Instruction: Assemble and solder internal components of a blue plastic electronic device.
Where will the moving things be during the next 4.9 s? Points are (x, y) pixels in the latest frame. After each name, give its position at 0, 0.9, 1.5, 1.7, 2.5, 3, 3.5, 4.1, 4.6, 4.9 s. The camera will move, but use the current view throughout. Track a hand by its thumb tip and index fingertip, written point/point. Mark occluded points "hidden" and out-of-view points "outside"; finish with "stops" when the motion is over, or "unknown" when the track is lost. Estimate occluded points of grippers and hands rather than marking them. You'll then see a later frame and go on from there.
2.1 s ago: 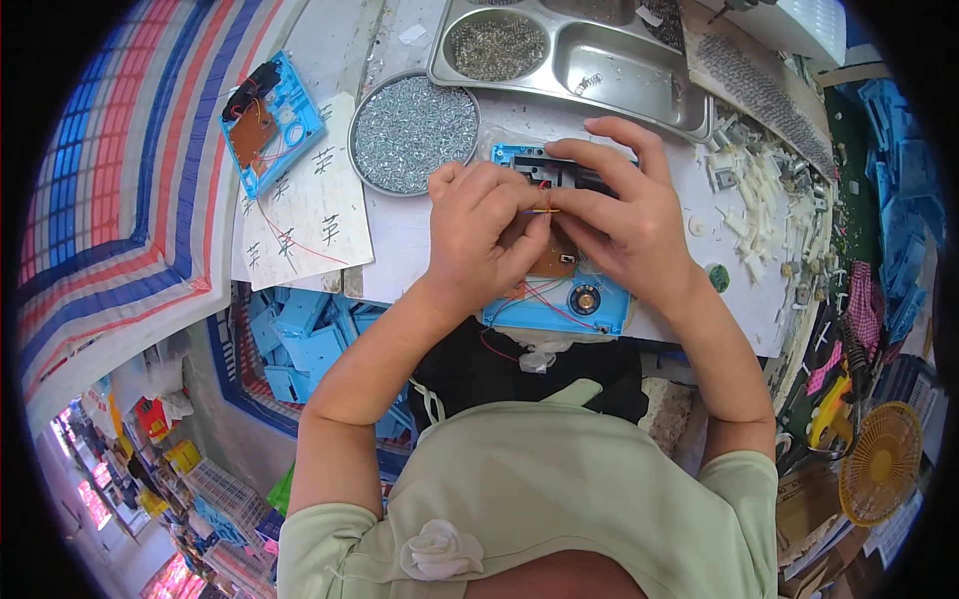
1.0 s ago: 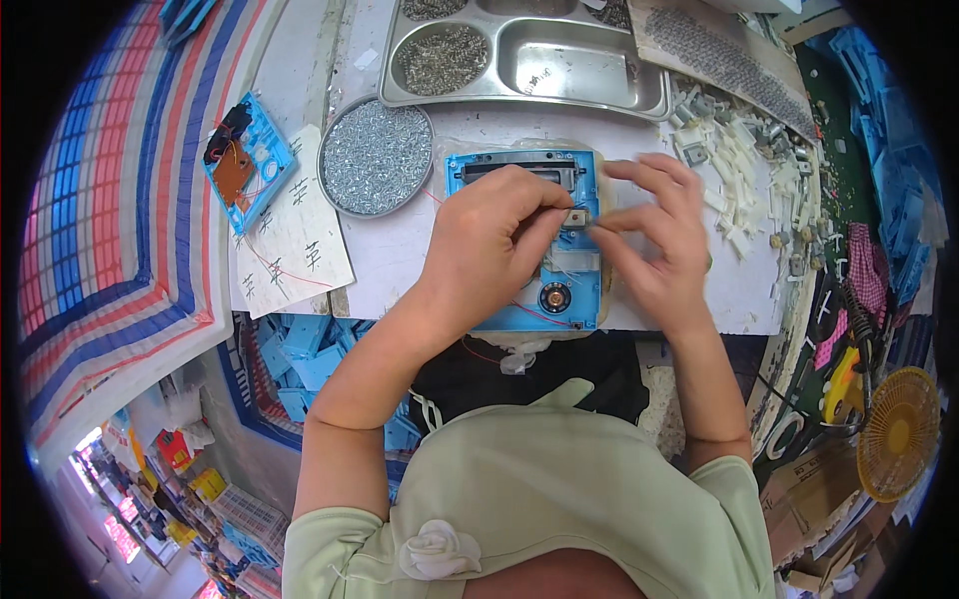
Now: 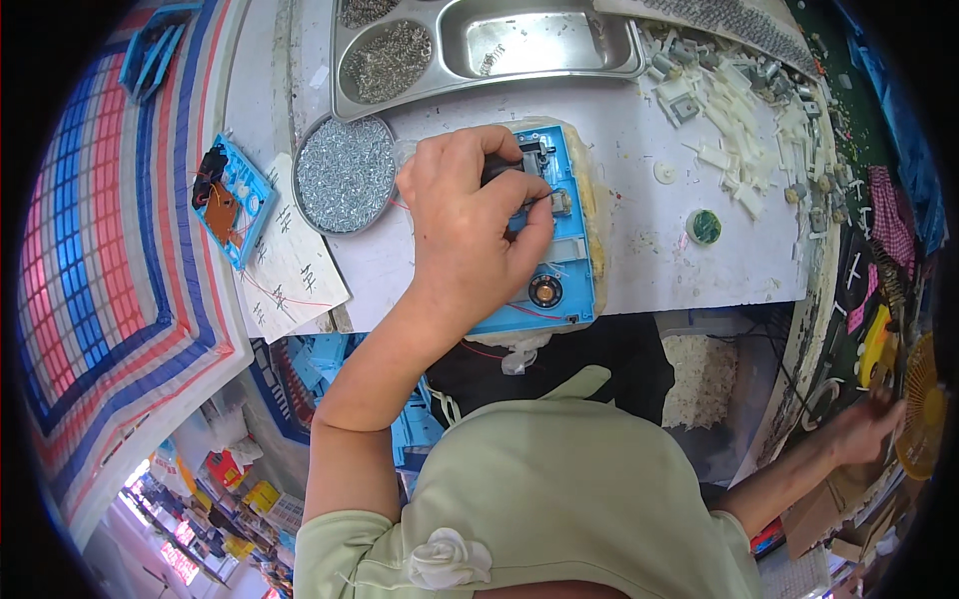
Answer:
black-handled soldering iron: (896, 352) (663, 264) (658, 283) (664, 282) (672, 280) (664, 281) (664, 280) (664, 279) (673, 277) (675, 278)
right hand: (895, 410)/(900, 391) (650, 288)/(669, 256) (641, 303)/(658, 275) (649, 301)/(666, 275) (657, 303)/(679, 275) (646, 298)/(665, 271) unknown

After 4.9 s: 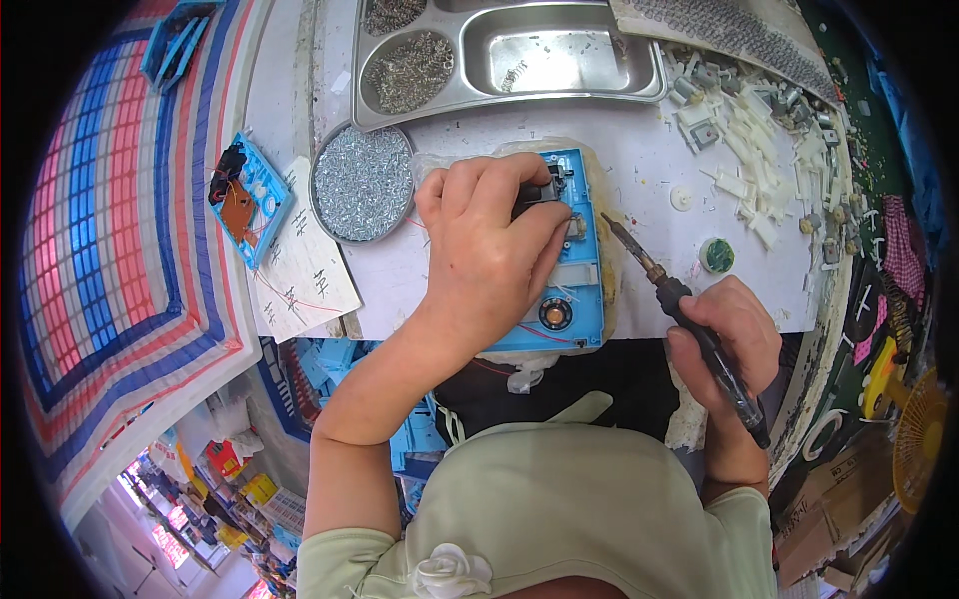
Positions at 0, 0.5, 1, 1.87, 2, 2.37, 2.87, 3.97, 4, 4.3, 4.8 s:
black-handled soldering iron: (685, 310) (681, 309) (680, 314) (660, 323) (665, 326) (673, 322) (674, 322) (678, 285) (675, 273) (553, 171) (525, 166)
thin red wire: hidden hidden hidden hidden hidden hidden hidden (484, 228) (489, 224) (523, 221) (509, 216)
left hand: (551, 228)/(561, 211) (547, 233)/(564, 218) (550, 245)/(567, 236) (552, 245)/(568, 234) (552, 246)/(568, 234) (552, 245)/(568, 234) (550, 247)/(568, 235) (483, 230)/(476, 224) (492, 230)/(483, 223) (510, 225)/(509, 213) (510, 219)/(500, 215)
right hand: (667, 325)/(688, 300) (665, 324)/(686, 299) (662, 327)/(683, 303) (646, 337)/(661, 315) (650, 340)/(668, 317) (656, 340)/(677, 315) (660, 340)/(678, 314) (663, 314)/(686, 272) (659, 309)/(684, 260) (541, 247)/(542, 162) (523, 231)/(504, 165)

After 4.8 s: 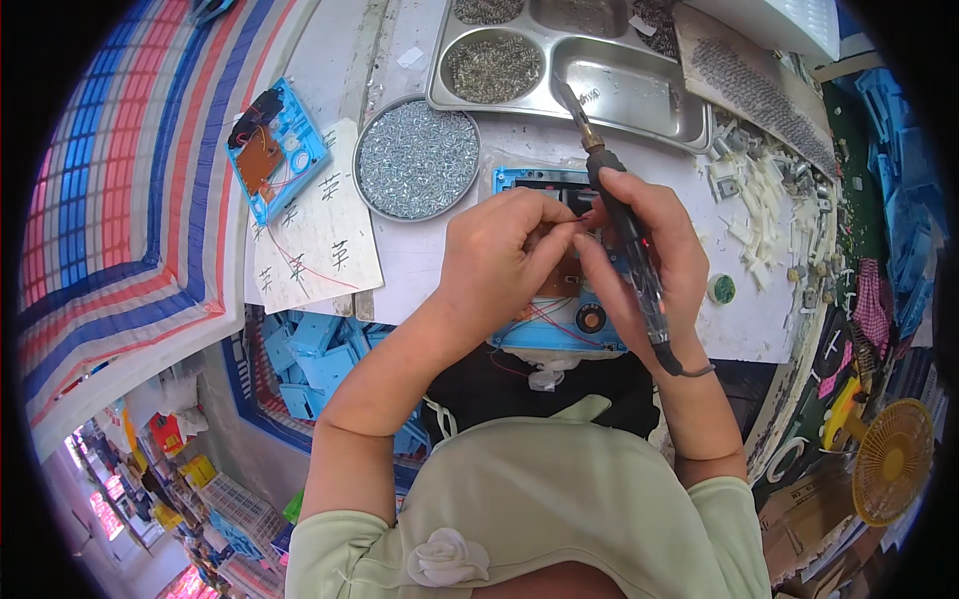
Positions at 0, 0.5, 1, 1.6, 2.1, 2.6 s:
black-handled soldering iron: (611, 183) (611, 178) (696, 208) (673, 305) (657, 299) (666, 305)
left hand: (571, 225)/(563, 220) (568, 241)/(567, 233) (559, 230)/(544, 225) stops
right hand: (588, 237)/(602, 176) (593, 226)/(600, 170) (655, 254)/(690, 205) (658, 316)/(673, 293) (642, 310)/(653, 293) (647, 321)/(655, 300)

